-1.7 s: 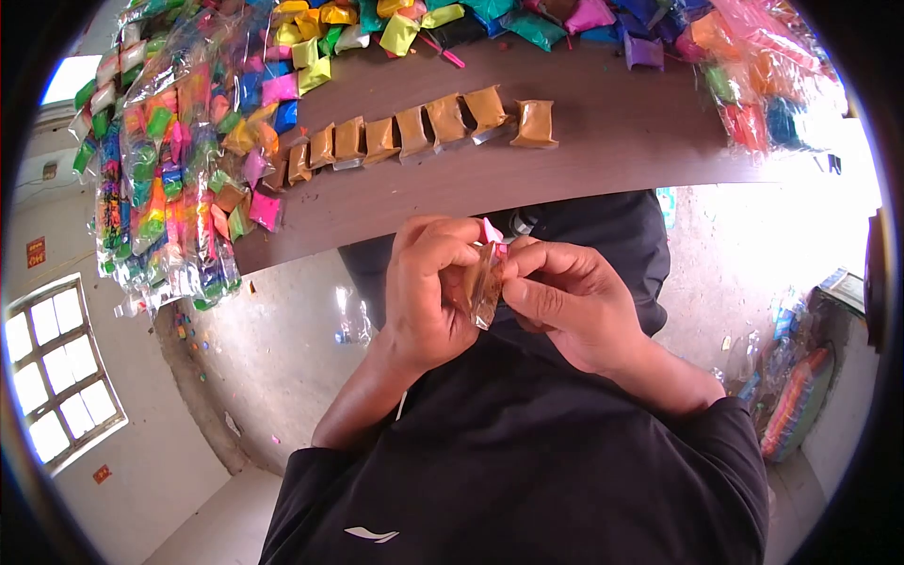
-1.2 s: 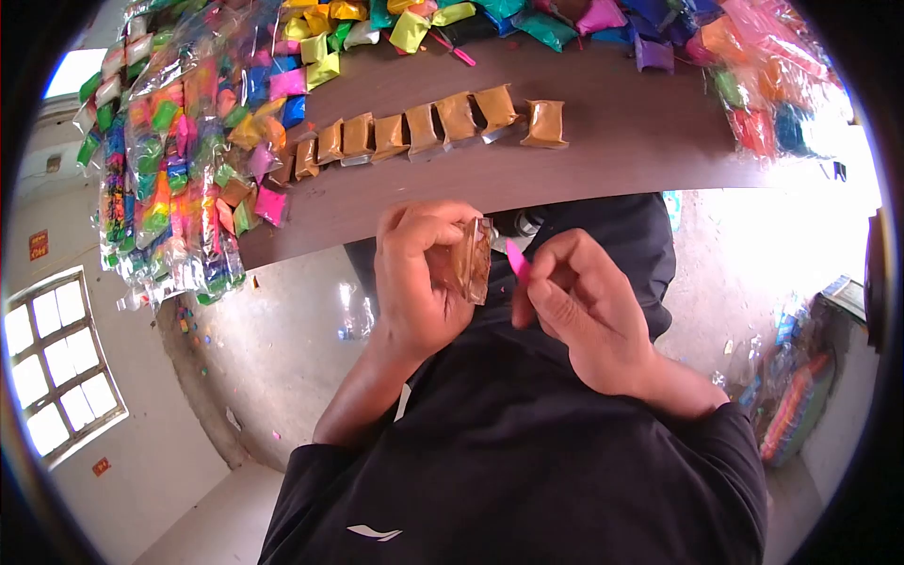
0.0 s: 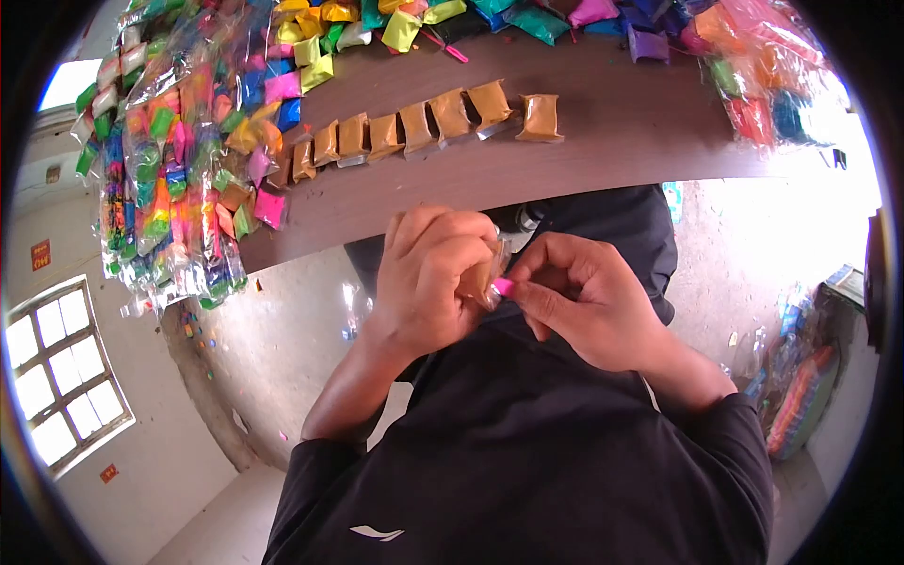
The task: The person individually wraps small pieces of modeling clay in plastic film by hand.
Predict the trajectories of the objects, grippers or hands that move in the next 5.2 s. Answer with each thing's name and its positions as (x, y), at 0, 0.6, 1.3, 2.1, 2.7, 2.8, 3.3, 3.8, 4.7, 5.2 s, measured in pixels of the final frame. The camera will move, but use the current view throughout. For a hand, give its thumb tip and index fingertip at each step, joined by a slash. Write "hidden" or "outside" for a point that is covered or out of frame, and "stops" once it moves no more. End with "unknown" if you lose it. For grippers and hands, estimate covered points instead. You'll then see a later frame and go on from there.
brown clay packet in clear plastic: (482, 275) (472, 271) (472, 273) (473, 284) (466, 268) (464, 262) (487, 269) (489, 277) (500, 290) (506, 293)
pink plastic clay tool: (506, 288) (521, 296) (540, 278) (537, 292) (526, 285) (522, 280) (528, 285) (528, 297) (516, 291) hidden
left hand: (487, 269)/(482, 248) (492, 290)/(483, 250) (493, 291)/(490, 263) (497, 297)/(500, 276) (501, 286)/(496, 260) (500, 280)/(495, 253) (479, 272)/(485, 247) (489, 285)/(497, 270) (494, 273)/(491, 286) (501, 267)/(500, 285)
right hand: (515, 292)/(521, 292) (535, 303)/(539, 301) (568, 283)/(563, 274) (558, 291)/(554, 286) (541, 285)/(537, 284) (534, 281)/(531, 283) (545, 286)/(543, 296) (541, 298)/(546, 305) (524, 289)/(526, 309) (525, 280)/(521, 307)

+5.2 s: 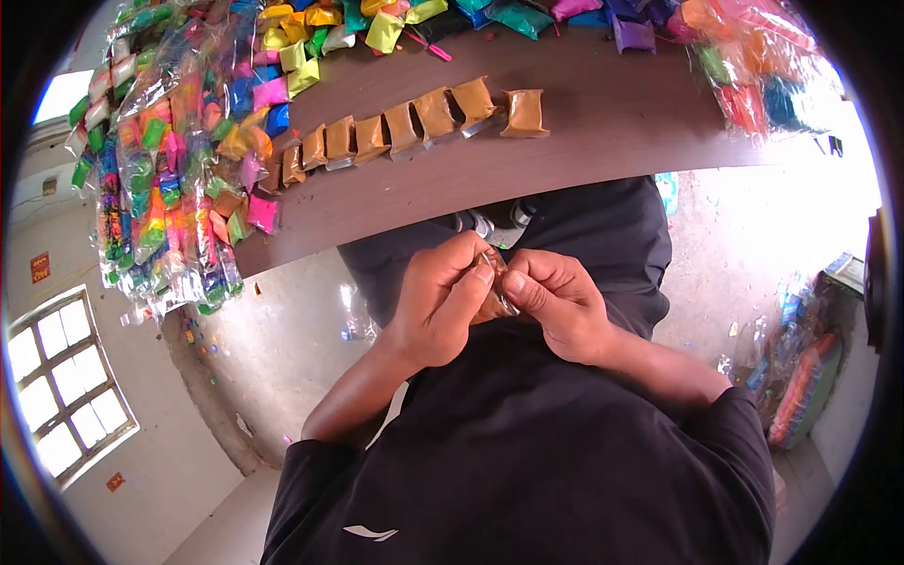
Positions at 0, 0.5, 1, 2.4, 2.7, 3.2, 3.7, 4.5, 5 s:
brown clay packet in clear plastic: (492, 291) (501, 291) (503, 282) (482, 264) (482, 263) (480, 267) (479, 271) (489, 279) (480, 279)
pink plastic clay tool: hidden hidden hidden (550, 218) (534, 231) (508, 253) (499, 264) (516, 252) (527, 244)
left hand: (485, 265)/(485, 283) (490, 262)/(487, 280) (476, 247)/(488, 264) (465, 242)/(475, 252) (465, 246)/(473, 247) (472, 251)/(474, 251) (480, 256)/(480, 258) (485, 250)/(485, 261) (468, 252)/(471, 263)
right hand: (510, 277)/(507, 304) (527, 264)/(526, 290) (578, 221)/(567, 262) (546, 233)/(551, 221) (537, 236)/(549, 227) (519, 248)/(530, 259) (524, 266)/(518, 263) (517, 253)/(525, 297) (541, 239)/(542, 270)

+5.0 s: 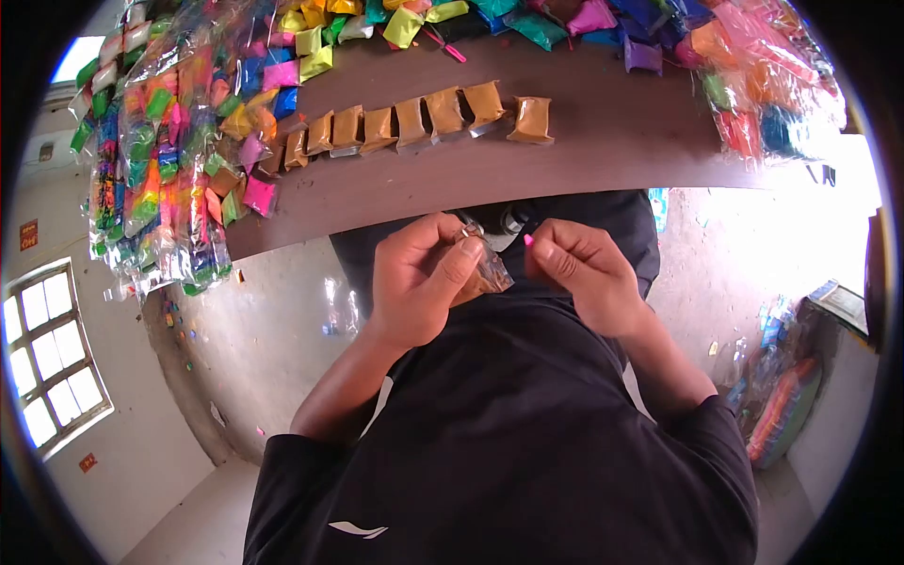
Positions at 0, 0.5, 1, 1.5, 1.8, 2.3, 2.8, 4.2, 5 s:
brown clay packet in clear plastic: (483, 271) (490, 276) (489, 272) (486, 279) (481, 291) (490, 275) (491, 271) (499, 268) (500, 271)
pink plastic clay tool: (530, 242) (509, 266) (505, 275) (501, 300) (506, 290) (515, 273) (523, 255) (513, 248) (519, 252)
left hand: (474, 243)/(475, 255) (485, 251)/(484, 257) (487, 250)/(483, 259) (495, 253)/(487, 266) (502, 261)/(493, 270) (489, 271)/(513, 249) (483, 252)/(495, 241) (499, 241)/(503, 235) (490, 243)/(499, 239)
right hand: (544, 237)/(542, 268) (521, 271)/(525, 279) (522, 282)/(521, 284) (503, 313)/(515, 307) (491, 323)/(512, 316) (515, 264)/(532, 316) (541, 248)/(539, 259) (521, 244)/(521, 250) (538, 258)/(540, 254)

